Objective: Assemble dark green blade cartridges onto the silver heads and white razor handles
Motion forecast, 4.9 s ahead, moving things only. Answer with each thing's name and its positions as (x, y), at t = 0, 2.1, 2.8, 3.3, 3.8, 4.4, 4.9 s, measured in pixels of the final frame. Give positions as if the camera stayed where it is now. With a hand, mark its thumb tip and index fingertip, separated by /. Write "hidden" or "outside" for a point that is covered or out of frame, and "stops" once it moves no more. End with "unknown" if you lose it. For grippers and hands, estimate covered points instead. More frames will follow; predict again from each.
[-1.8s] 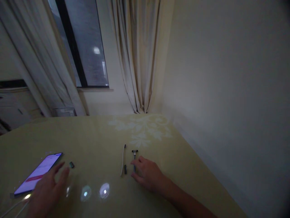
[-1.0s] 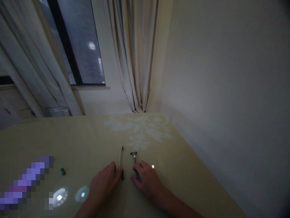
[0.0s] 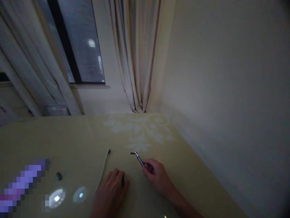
razor handle with silver head: (142, 162) (117, 165) (106, 170) (106, 170) (106, 168) (133, 174) (137, 179)
dark green blade cartridge: (134, 153) (115, 153) (111, 156) (111, 156) (111, 156) (144, 170) (149, 178)
dark green blade cartridge: (123, 180) hidden hidden hidden hidden (99, 173) (99, 173)
left hand: (124, 179)/(125, 178) (97, 165)/(99, 165) (97, 164)/(95, 162) (95, 164)/(94, 166) (106, 164)/(105, 166) (131, 178)/(133, 175) (132, 182)/(136, 176)
right hand: (144, 169)/(141, 165) (117, 172)/(117, 163) (112, 184)/(111, 169) (139, 186)/(136, 183) (138, 187)/(135, 184) (146, 189)/(145, 159) (149, 195)/(148, 169)

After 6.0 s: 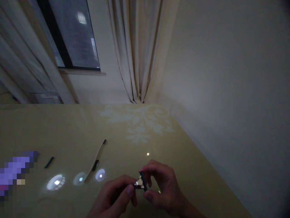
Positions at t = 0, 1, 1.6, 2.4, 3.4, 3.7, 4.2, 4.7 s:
razor handle with silver head: (135, 185) (135, 188) (130, 178) (128, 166) (136, 181) (137, 186) (124, 207) (122, 197)
dark green blade cartridge: (144, 181) (142, 183) (152, 161) (154, 145) (151, 147) stops
dark green blade cartridge: (95, 165) (95, 165) (95, 165) (95, 165) (95, 165) (95, 165) (95, 165) (103, 161)
left hand: (133, 185)/(138, 191) (132, 185)/(134, 201) (129, 178)/(133, 187) (126, 166)/(131, 171) (134, 183)/(137, 187) (134, 188)/(139, 194) (115, 210)/(121, 205) (115, 196)/(121, 196)
right hand: (143, 198)/(140, 173) (142, 204)/(139, 175) (157, 166)/(148, 158) (155, 151)/(153, 146) (154, 153)/(151, 147) (148, 150)/(146, 143) (95, 174)/(102, 159) (102, 169)/(106, 158)

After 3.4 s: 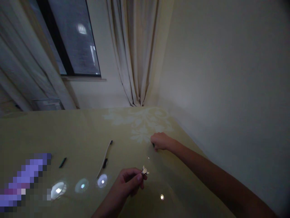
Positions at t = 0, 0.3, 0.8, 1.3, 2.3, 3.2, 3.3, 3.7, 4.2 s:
razor handle with silver head: (143, 173) (145, 176) (136, 192) (133, 185) (129, 170) (126, 168) (125, 168) (125, 170) (126, 173)
dark green blade cartridge: (105, 163) (105, 163) (105, 163) (112, 160) (145, 167) (142, 165) (144, 163) (142, 165) (143, 174)
left hand: (143, 173)/(145, 179) (144, 176)/(147, 184) (131, 191)/(133, 192) (129, 181)/(132, 186) (141, 168)/(138, 171) (139, 165)/(135, 170) (139, 167)/(135, 165) (137, 167)/(135, 167) (138, 173)/(136, 174)
right hand: (157, 151)/(153, 146) (151, 148)/(148, 142) (104, 173)/(109, 159) (110, 168)/(113, 157) (144, 172)/(140, 167) (142, 174)/(144, 171) (144, 172)/(145, 170) (145, 173)/(143, 173) (146, 189)/(143, 165)

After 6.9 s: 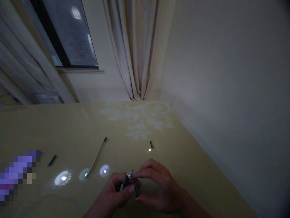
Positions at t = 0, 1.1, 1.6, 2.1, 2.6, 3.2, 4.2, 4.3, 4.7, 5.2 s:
razor handle with silver head: (125, 180) (134, 182) (134, 182) (135, 182) (135, 183) (136, 185) (136, 185) (136, 185) stops
dark green blade cartridge: (136, 187) (141, 177) (140, 178) (141, 178) (141, 181) (142, 182) (142, 183) (142, 183) (142, 180) (143, 181)
left hand: (134, 184)/(133, 183) (130, 182)/(135, 203) (131, 181)/(135, 202) (132, 181)/(137, 203) (132, 183)/(138, 207) (132, 186)/(139, 208) (132, 185)/(139, 207) (131, 184)/(138, 208) (134, 186)/(140, 209) (133, 187)/(140, 209)
right hand: (136, 201)/(133, 178) (143, 194)/(136, 171) (141, 198)/(137, 171) (141, 200)/(137, 170) (141, 205)/(138, 173) (143, 206)/(138, 173) (141, 208)/(139, 174) (141, 208)/(139, 176) (143, 204)/(140, 172) (142, 205)/(140, 172)

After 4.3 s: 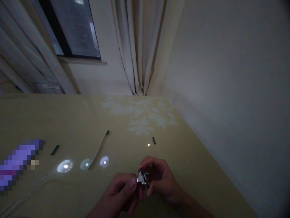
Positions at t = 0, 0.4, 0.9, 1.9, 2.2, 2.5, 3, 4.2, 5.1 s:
left hand: (134, 179)/(140, 202) (138, 181)/(143, 203) (137, 182)/(142, 203) (138, 183)/(143, 204) (137, 183)/(142, 203) (137, 183)/(142, 202) (137, 185)/(143, 203) stops
right hand: (144, 203)/(142, 171) (147, 200)/(143, 167) (146, 200)/(143, 167) (147, 203)/(144, 170) (147, 203)/(145, 169) (147, 204)/(144, 169) (148, 203)/(144, 168) (148, 205)/(143, 170) (149, 207)/(143, 171)

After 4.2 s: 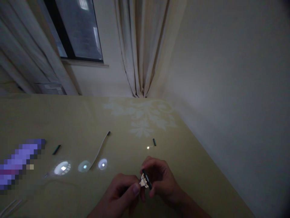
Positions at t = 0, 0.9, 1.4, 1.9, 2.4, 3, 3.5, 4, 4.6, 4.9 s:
left hand: (138, 185)/(143, 203) (137, 187)/(143, 206) (138, 187)/(144, 207) (139, 188)/(145, 208) (139, 187)/(145, 209) (140, 191)/(150, 208) (141, 192)/(151, 207) (138, 191)/(150, 204) (139, 192)/(149, 206) (140, 190)/(149, 204)
right hand: (149, 205)/(144, 171) (150, 207)/(144, 172) (150, 206)/(144, 172) (149, 207)/(145, 172) (151, 206)/(145, 171) (159, 197)/(146, 172) (158, 202)/(146, 173) (160, 187)/(144, 173) (157, 204)/(144, 174) (156, 205)/(144, 172)

